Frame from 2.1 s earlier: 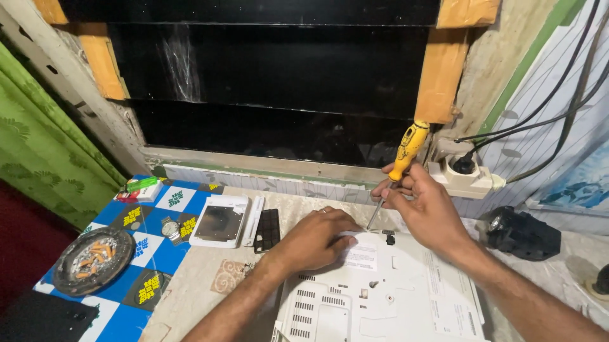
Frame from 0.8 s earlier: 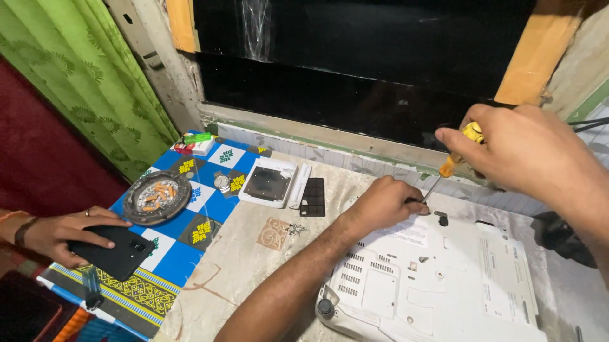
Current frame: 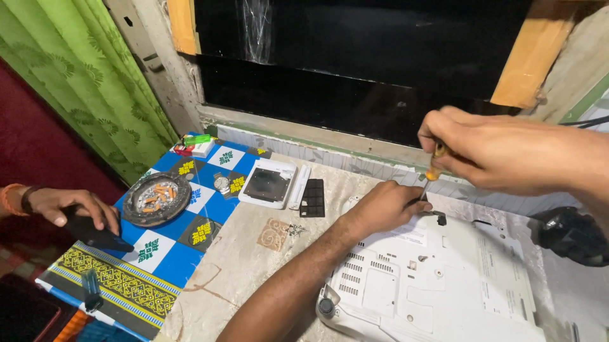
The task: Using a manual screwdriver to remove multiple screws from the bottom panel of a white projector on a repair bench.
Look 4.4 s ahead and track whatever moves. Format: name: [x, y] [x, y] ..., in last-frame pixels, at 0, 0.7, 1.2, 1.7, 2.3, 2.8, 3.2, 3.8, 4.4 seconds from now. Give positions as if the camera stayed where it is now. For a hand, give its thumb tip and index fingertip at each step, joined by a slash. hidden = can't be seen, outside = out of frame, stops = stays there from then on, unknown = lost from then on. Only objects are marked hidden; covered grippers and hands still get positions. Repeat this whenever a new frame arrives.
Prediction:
yellow-handled screwdriver: [435, 167] [447, 158] [452, 160] [458, 160] [460, 155] [441, 161] [449, 160] [459, 154] [477, 141]
left hand: [430, 206]/[418, 207] [435, 195]/[438, 197] [442, 201]/[427, 202] [442, 201]/[433, 203] [440, 199]/[429, 203] [438, 205]/[431, 193] [435, 209]/[417, 208] [428, 205]/[427, 201] [418, 197]/[423, 189]
right hand: [445, 162]/[439, 157] [442, 137]/[452, 101] [460, 124]/[457, 101] [474, 122]/[464, 98] [430, 158]/[464, 109] [427, 183]/[427, 164] [427, 184]/[424, 179] [437, 183]/[432, 165] [449, 166]/[442, 149]

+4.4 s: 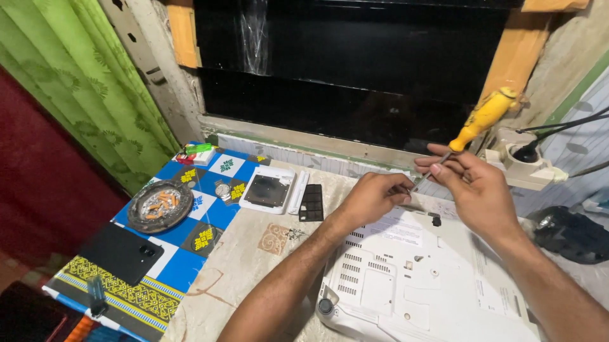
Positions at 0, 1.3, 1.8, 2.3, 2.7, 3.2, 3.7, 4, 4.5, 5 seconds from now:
yellow-handled screwdriver: [459, 143] [508, 168] [503, 168] [520, 166] [502, 168] [512, 164] [526, 162] [569, 161] outside outside
white projector: [424, 278] [424, 278] [424, 278] [424, 278] [424, 278] [424, 278] [423, 279] [429, 283] [437, 294] [437, 294]
left hand: [408, 199]/[413, 191] [419, 203]/[415, 188] [431, 205]/[432, 204] [411, 220]/[416, 218] [385, 214]/[409, 210] [415, 225]/[422, 212] [430, 241]/[416, 227] [442, 246]/[423, 224] [444, 255]/[425, 232] [445, 249]/[435, 224]
right hand: [434, 167]/[427, 151] [478, 176]/[486, 166] [493, 170]/[486, 164] [517, 158]/[527, 132] [485, 171]/[501, 159] [492, 170]/[507, 159] [509, 165]/[522, 152] [544, 165]/[566, 148] [580, 176]/[608, 156] outside

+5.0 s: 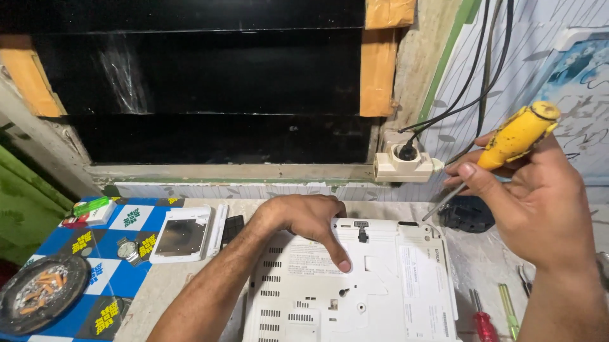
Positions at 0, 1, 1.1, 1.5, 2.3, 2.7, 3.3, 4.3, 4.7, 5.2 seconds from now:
yellow-handled screwdriver: [489, 161] [537, 177] [537, 176] [525, 180] [586, 182] [585, 181] [554, 188] [442, 194] [471, 173] [455, 257]
white projector: [352, 312] [348, 319] [347, 318] [347, 316] [353, 325] [352, 325] [347, 289] stops
left hand: [346, 269]/[343, 237] [344, 276]/[340, 227] [344, 276]/[340, 229] [343, 272]/[339, 229] [351, 296]/[348, 232] [350, 293]/[348, 232] [340, 250]/[338, 224] [333, 249]/[338, 217] [291, 240]/[286, 217] [261, 254]/[256, 229]
right hand: [469, 169]/[486, 146] [513, 189]/[525, 163] [514, 187]/[525, 163] [501, 187]/[504, 167] [559, 191]/[568, 165] [560, 188]/[571, 161] [526, 203]/[533, 177] [424, 204]/[430, 174] [438, 165]/[453, 138] [433, 255]/[444, 227]

